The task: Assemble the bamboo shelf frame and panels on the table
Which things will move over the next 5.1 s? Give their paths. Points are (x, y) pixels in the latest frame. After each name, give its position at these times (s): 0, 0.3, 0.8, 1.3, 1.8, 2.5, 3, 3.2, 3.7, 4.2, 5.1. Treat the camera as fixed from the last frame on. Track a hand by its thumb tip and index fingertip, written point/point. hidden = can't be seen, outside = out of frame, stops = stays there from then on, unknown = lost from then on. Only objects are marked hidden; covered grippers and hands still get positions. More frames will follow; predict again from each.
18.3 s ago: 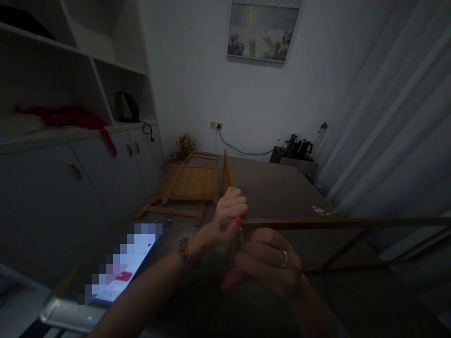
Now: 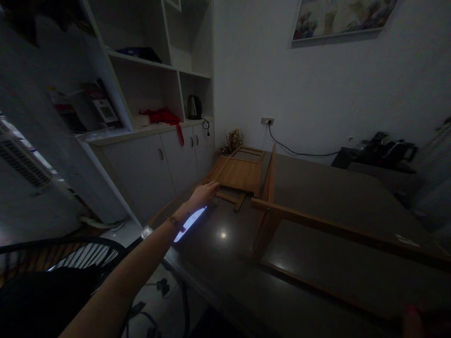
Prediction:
long bamboo side frame: (352, 237) (352, 237) (352, 237) (352, 237) (352, 237) (352, 237) (352, 237) (430, 257) (445, 257) (444, 252) (430, 242)
bamboo shelf panel: (268, 190) (268, 190) (268, 190) (268, 190) (268, 190) (268, 190) (268, 190) (276, 194) (274, 189) (275, 190) (274, 198)
left hand: (218, 189)/(219, 189) (224, 188)/(225, 190) (237, 213)/(236, 210) (267, 288)/(266, 272) (262, 300)/(261, 277) (265, 296)/(271, 290) (258, 260)/(251, 241) (260, 262)/(252, 242) (248, 239)/(249, 239) (256, 249)/(253, 252) (270, 250)/(264, 239)

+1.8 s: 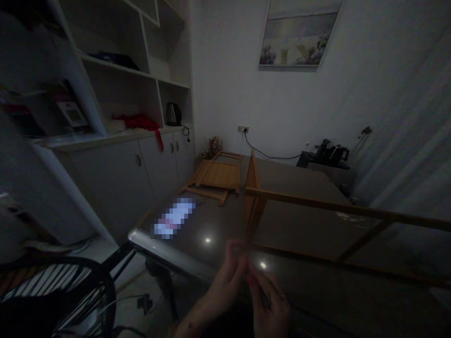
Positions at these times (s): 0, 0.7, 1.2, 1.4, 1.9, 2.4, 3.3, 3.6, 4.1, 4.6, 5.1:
long bamboo side frame: (356, 211) (356, 211) (356, 211) (348, 212) (360, 213) (360, 212) (347, 209) (347, 210) (354, 212) stops
left hand: (245, 258)/(243, 247) (247, 257)/(251, 255) (241, 239)/(235, 227) (243, 242)/(236, 229) (232, 224)/(233, 226) (239, 231)/(237, 235) (250, 230)/(245, 223) (248, 232)/(246, 227) (245, 234)/(243, 233) stops
right hand: (251, 279)/(248, 269) (255, 279)/(252, 278) (272, 251)/(270, 258) (270, 249)/(269, 255) (263, 251)/(261, 256) (257, 249)/(255, 245) (259, 249)/(257, 245) (259, 250)/(257, 248) (255, 253)/(251, 252) (246, 250)/(244, 257) (248, 250)/(246, 257)

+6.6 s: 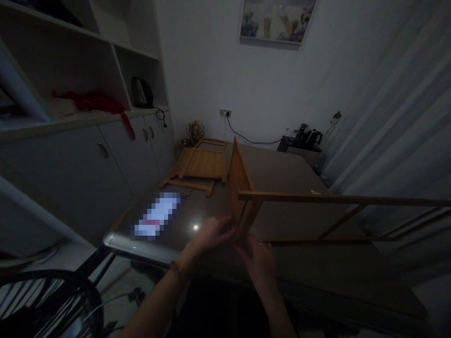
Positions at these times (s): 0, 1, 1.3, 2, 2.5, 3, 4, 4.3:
long bamboo side frame: (335, 200) (345, 207) (347, 208) (345, 208) stops
bamboo shelf panel: (239, 180) (243, 188) stops
left hand: (236, 230)/(234, 228) (241, 258)/(239, 240) (239, 256)/(239, 239) (240, 255)/(237, 238) (244, 237)/(237, 234) (243, 237)/(240, 237) (238, 258)/(234, 247) (237, 260)/(236, 245)
right hand: (237, 242)/(242, 240) (244, 259)/(250, 257) (245, 258)/(249, 251) (247, 259)/(245, 260) (248, 261)/(245, 264) (246, 259)/(243, 263) (245, 257)/(246, 262) (244, 257)/(244, 259)

